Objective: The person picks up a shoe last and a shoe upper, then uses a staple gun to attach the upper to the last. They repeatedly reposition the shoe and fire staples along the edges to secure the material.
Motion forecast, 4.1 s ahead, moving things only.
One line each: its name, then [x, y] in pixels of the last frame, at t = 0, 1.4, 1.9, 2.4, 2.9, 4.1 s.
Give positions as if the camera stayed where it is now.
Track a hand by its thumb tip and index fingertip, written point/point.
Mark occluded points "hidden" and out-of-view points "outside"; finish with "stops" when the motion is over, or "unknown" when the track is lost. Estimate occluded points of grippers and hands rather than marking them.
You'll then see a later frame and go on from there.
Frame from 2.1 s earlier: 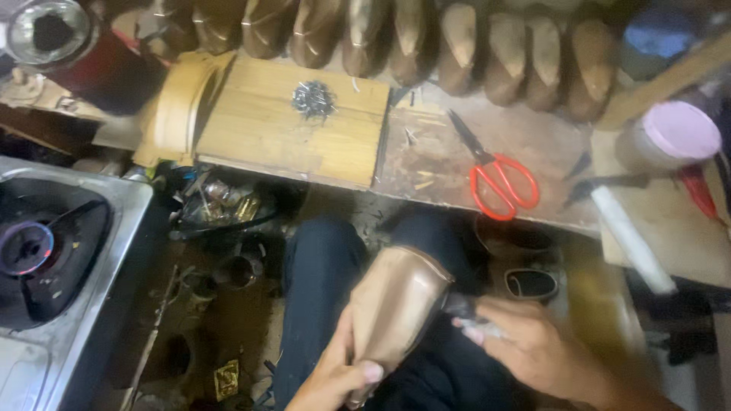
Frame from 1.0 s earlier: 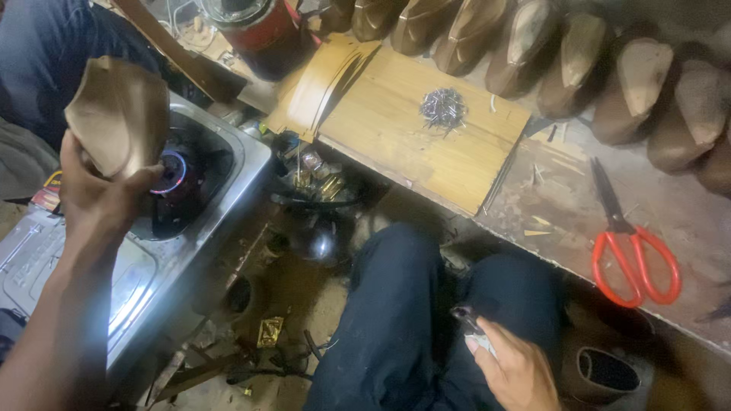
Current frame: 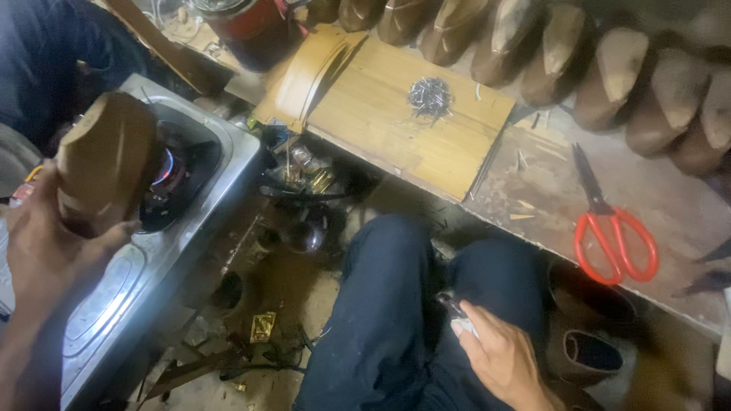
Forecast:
shoe last with brown leather upper: [108, 163] [451, 281] [458, 279] [463, 278] stops
metal lasting pliers: [459, 316] [446, 329] [454, 322] [465, 311] [485, 329] [505, 311]
left hand: [136, 230]/[64, 164] [401, 302]/[415, 273] [431, 294]/[450, 266] [443, 289]/[455, 265] [437, 294]/[464, 264] [447, 292]/[468, 249]
right hand: [463, 331]/[465, 304] [446, 342]/[446, 309] [458, 340]/[457, 310] [476, 332]/[477, 304] [483, 334]/[473, 318] [498, 323]/[504, 323]

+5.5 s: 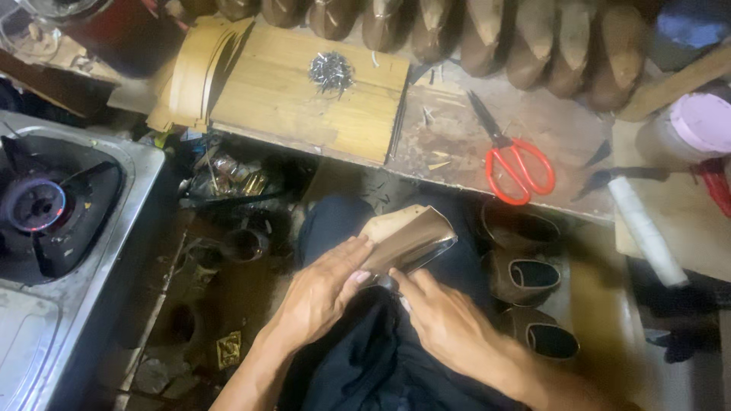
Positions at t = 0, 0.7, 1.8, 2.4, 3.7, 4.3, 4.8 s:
shoe last with brown leather upper: [400, 242] [398, 245] [404, 241] [403, 241] [439, 224] [390, 244] [397, 247]
metal lasting pliers: [397, 291] [393, 286] [409, 270] [404, 269] [428, 313] [398, 297] [398, 295]
left hand: [363, 280]/[368, 244] [359, 269]/[367, 243] [365, 275]/[380, 225] [366, 276]/[379, 224] [425, 251]/[435, 185] [356, 287]/[370, 245] [354, 292]/[372, 248]
right hand: [412, 311]/[395, 269] [429, 309]/[406, 274] [415, 291]/[424, 279] [414, 289]/[421, 281] [419, 317]/[417, 312] [400, 311]/[398, 296] [402, 310]/[405, 298]

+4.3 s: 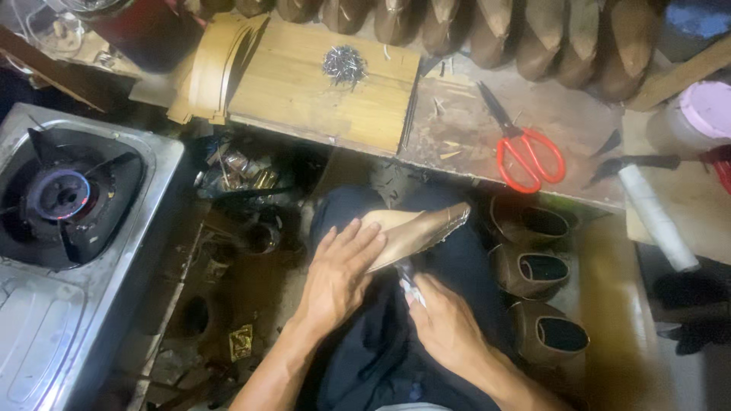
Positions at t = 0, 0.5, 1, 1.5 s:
shoe last with brown leather upper: [402, 233] [408, 236] [417, 234] [414, 230]
metal lasting pliers: [410, 285] [410, 285] [421, 291] [438, 263]
left hand: [368, 276]/[383, 234] [367, 281]/[385, 237] [388, 263]/[402, 227] [385, 263]/[402, 225]
right hand: [412, 299]/[410, 285] [414, 299]/[416, 288] [416, 297]/[408, 290] [445, 284]/[433, 249]

